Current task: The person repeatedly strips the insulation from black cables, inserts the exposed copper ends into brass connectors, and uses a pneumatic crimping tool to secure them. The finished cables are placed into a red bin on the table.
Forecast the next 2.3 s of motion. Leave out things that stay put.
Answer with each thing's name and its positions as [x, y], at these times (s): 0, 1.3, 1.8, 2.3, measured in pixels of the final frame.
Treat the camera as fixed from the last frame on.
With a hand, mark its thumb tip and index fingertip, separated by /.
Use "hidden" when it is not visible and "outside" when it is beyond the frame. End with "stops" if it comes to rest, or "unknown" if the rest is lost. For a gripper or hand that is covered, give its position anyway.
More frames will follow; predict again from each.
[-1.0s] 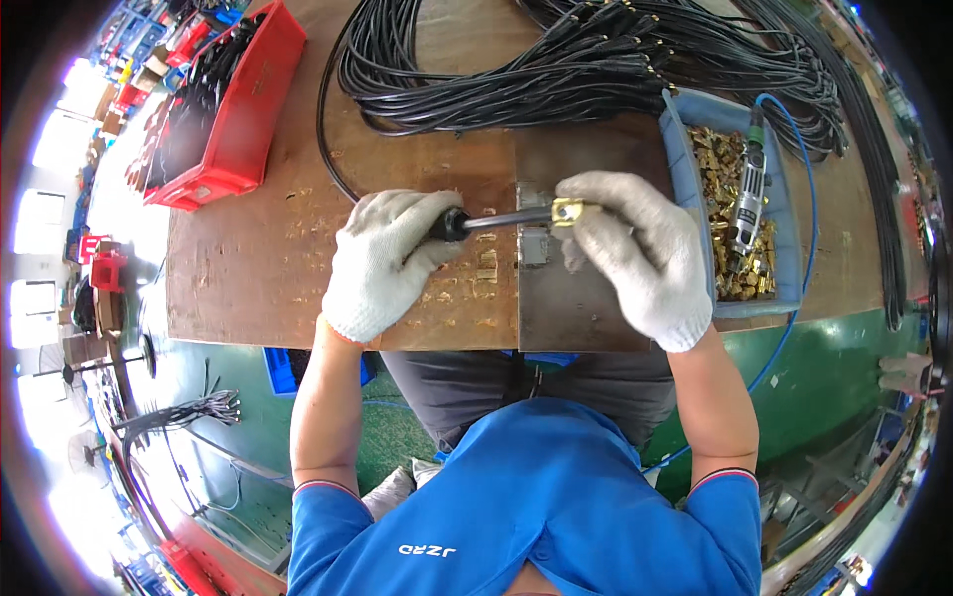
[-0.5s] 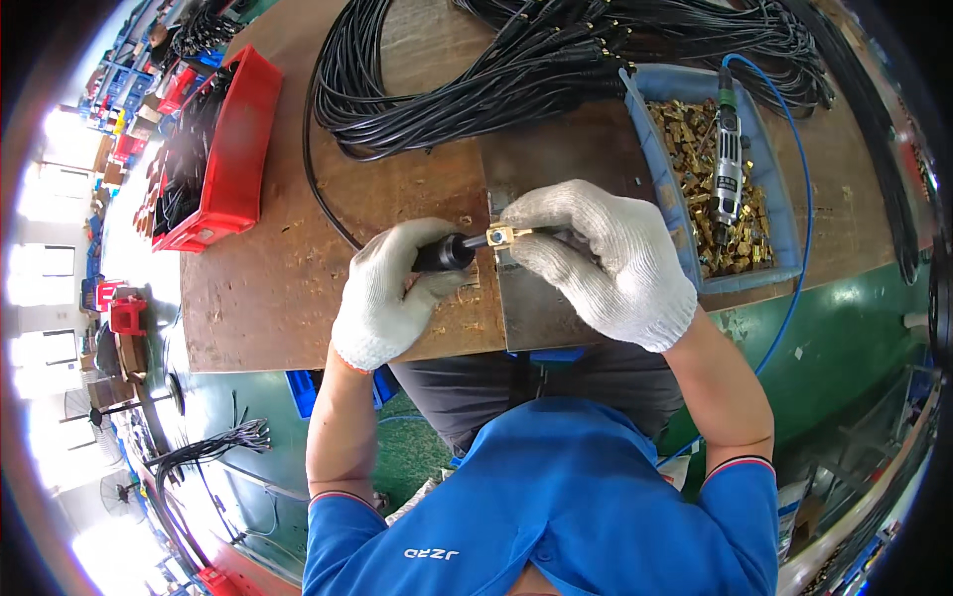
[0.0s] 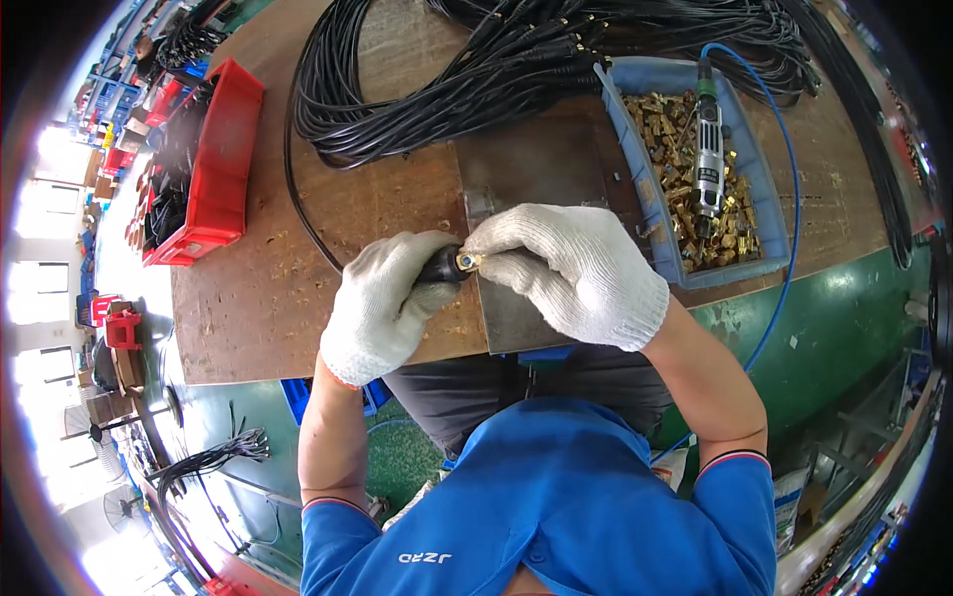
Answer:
black cable with rubber sleeve: [432, 265] [354, 106] [426, 105] [364, 179]
brass connector: [469, 261] [478, 151] hidden hidden
left hand: [460, 290]/[449, 246] [389, 54]/[454, 81] [492, 125]/[512, 124] [393, 128]/[438, 146]
right hand: [488, 269]/[482, 245] [531, 95]/[506, 111] [477, 101]/[457, 121] [529, 112]/[522, 111]

